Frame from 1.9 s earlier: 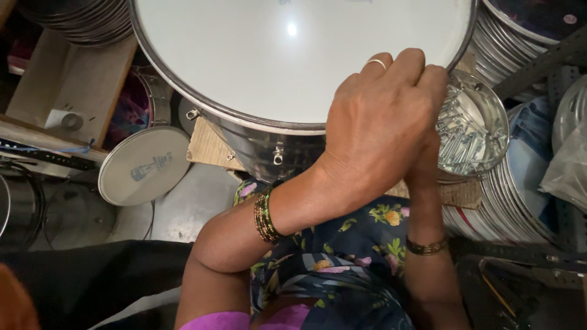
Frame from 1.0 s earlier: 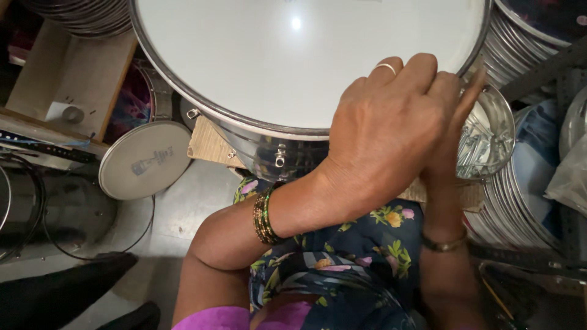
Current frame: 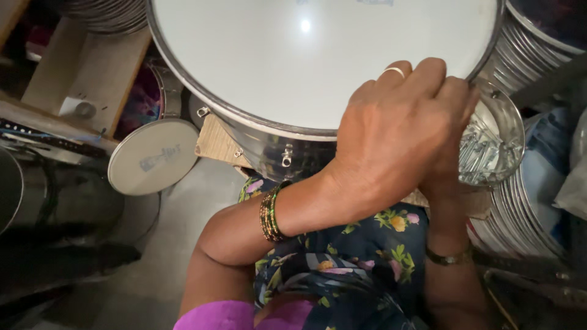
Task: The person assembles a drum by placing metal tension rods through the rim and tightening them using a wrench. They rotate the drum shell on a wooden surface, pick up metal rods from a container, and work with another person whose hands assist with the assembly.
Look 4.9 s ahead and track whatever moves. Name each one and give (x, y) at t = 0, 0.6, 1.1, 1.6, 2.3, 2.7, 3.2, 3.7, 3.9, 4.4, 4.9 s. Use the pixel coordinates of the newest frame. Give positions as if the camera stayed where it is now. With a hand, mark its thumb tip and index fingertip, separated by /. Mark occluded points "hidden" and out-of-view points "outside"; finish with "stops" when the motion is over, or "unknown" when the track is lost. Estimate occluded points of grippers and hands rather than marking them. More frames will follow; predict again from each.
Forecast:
large steel drum with white head: (323, 72) (322, 71) (321, 57) (325, 63) (327, 71) (319, 70) (304, 80) (329, 87) (334, 79) (331, 62) (330, 52)
left hand: (466, 102)/(442, 104) (439, 113)/(440, 98) (445, 79)/(428, 57) (123, 0)/(128, 20) (211, 108)/(207, 106) (235, 145)/(228, 137) (357, 199)/(328, 160) (360, 188)/(362, 162) (378, 143)/(383, 106) (370, 142)/(366, 120) (347, 154)/(341, 138)
right hand: (417, 117)/(467, 88) (436, 110)/(502, 82) (405, 152)/(425, 123) (429, 151)/(452, 130) (329, 195)/(369, 157) (346, 179)/(384, 135) (434, 79)/(416, 66) (502, 89)/(482, 83) (500, 120)/(486, 119) (477, 141)/(475, 137) (446, 159)/(448, 155)

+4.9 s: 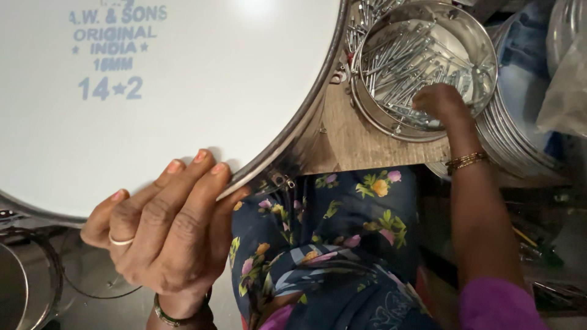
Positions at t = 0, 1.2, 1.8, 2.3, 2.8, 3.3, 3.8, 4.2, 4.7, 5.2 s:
large steel drum with white head: (160, 92) (126, 114) (67, 223) stops
hooked metal tension rod: hidden (459, 54) (286, 44) (214, 176) (189, 156) (194, 172) (195, 183) (189, 172) (194, 173) (214, 157)
small metal sleeve nut: hidden hidden hidden (232, 264) (268, 192) (272, 196) (265, 195) (275, 180) (272, 190) (283, 185)
left hand: (235, 184)/(219, 171) (235, 175)/(211, 156) (231, 145)/(204, 96) (231, 241)/(234, 221) (194, 251)/(182, 208) (225, 208)/(216, 182) (218, 209)/(228, 216) (209, 213)/(208, 218) (213, 218)/(216, 201) (228, 215)/(223, 191)
right hand: (413, 103)/(414, 98) (459, 47)/(456, 46) outside/(348, 3) (222, 169)/(226, 135) (259, 193)/(249, 178) (260, 197)/(272, 183) (263, 200)/(253, 177) (279, 184)/(283, 170) (280, 189)/(269, 176) (291, 186)/(276, 180)

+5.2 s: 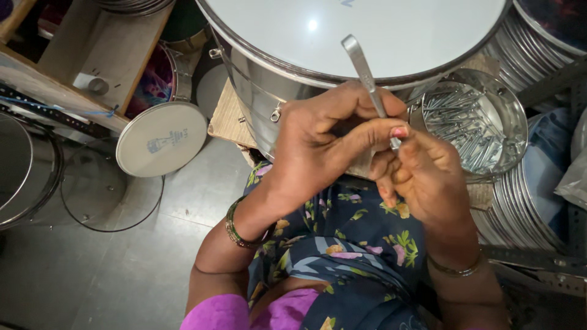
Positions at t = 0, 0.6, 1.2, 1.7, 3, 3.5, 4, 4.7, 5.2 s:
hooked metal tension rod: (371, 89) (354, 94) (364, 89) (377, 96) (383, 89) (376, 79) (466, 110) (430, 105) (423, 89)
small metal sleeve nut: (395, 143) (403, 146) (394, 157) (407, 140) (404, 149) hidden hidden hidden hidden
left hand: (389, 128)/(391, 109) (385, 123)/(388, 100) (386, 122)/(384, 109) (387, 124)/(396, 101) (400, 127)/(389, 118) (399, 118)/(395, 103) (425, 153)/(426, 123) (364, 90)/(358, 73) (414, 89)/(429, 57)
right hand: (409, 143)/(386, 139) (407, 152)/(404, 141) (400, 161)/(399, 151) (408, 148)/(404, 143) (396, 146)/(413, 143) (414, 137)/(412, 132) (437, 123)/(436, 115) (428, 109)/(428, 105) (412, 104)/(416, 99)

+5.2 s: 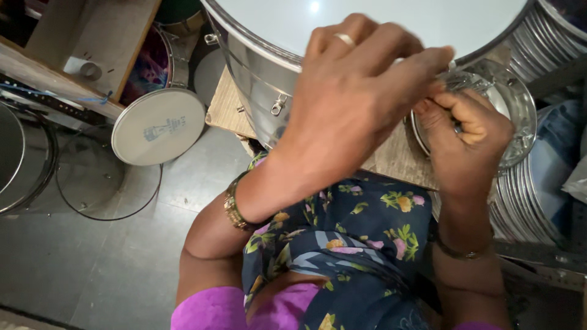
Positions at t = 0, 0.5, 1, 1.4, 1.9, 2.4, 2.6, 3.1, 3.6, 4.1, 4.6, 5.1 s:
large steel drum with white head: (353, 50) (349, 49) (343, 56) (341, 58) (340, 47) (344, 47) (343, 47) (347, 45) (352, 47) (353, 47) (350, 49) (346, 52)
left hand: (424, 85)/(442, 51) (436, 83)/(438, 64) (454, 95)/(427, 77) (446, 107)/(419, 96) (441, 105)/(426, 91) (446, 103)/(424, 97) (449, 99)/(426, 97) (451, 101)/(429, 99) (457, 99)/(431, 98) (463, 99)/(434, 96) (464, 100)/(430, 98) (459, 101)/(430, 96)
right hand: (419, 99)/(424, 94) (431, 117)/(427, 135) (377, 157)/(379, 132) (390, 152)/(387, 129) (378, 156)/(362, 146) (379, 156)/(370, 143) (381, 156)/(373, 142) (377, 161)/(377, 145) (370, 164)/(383, 145) (371, 159)/(396, 140) (373, 154)/(393, 141) (374, 157)/(389, 145)

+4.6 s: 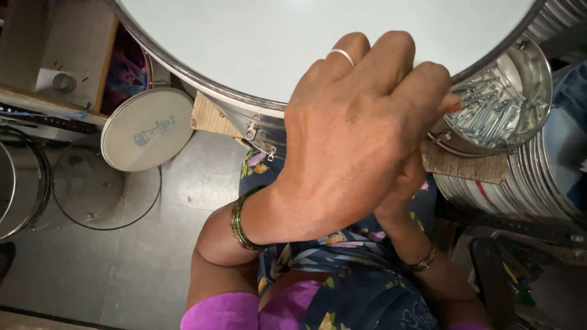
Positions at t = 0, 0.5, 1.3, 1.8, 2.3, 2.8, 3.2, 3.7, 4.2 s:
left hand: (458, 102)/(418, 103) (451, 103)/(418, 100) (457, 106)/(422, 100) (449, 106)/(421, 99) (438, 105)/(417, 97) (440, 108)/(418, 99) (442, 105)/(423, 93) (445, 106)/(424, 90) (440, 96)/(414, 87)
right hand: (368, 148)/(388, 132) (370, 151)/(384, 137) (352, 164)/(358, 136) (385, 129)/(400, 121) (413, 109)/(430, 117) (408, 118)/(424, 124) (398, 123)/(419, 126) (377, 136)/(401, 130) (369, 136)/(388, 132)

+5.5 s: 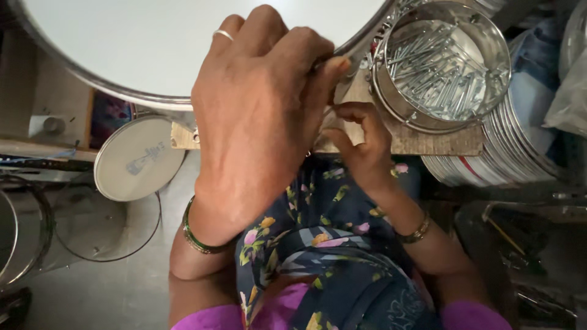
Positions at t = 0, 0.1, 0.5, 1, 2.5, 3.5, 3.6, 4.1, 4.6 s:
large steel drum with white head: (202, 46) (206, 45) (226, 32) (265, 20) (225, 39) (205, 63) stops
hooked metal tension rod: hidden hidden hidden hidden (473, 32) outside outside outside outside
left hand: (344, 67)/(322, 56) (364, 61)/(339, 44) (353, 31)/outside (386, 35)/outside (345, 59)/outside unknown
right hand: (330, 127)/(343, 110) (349, 123)/(358, 107) (472, 83)/(474, 76) (434, 94)/(447, 101) (481, 17)/(472, 20) outside outside outside outside

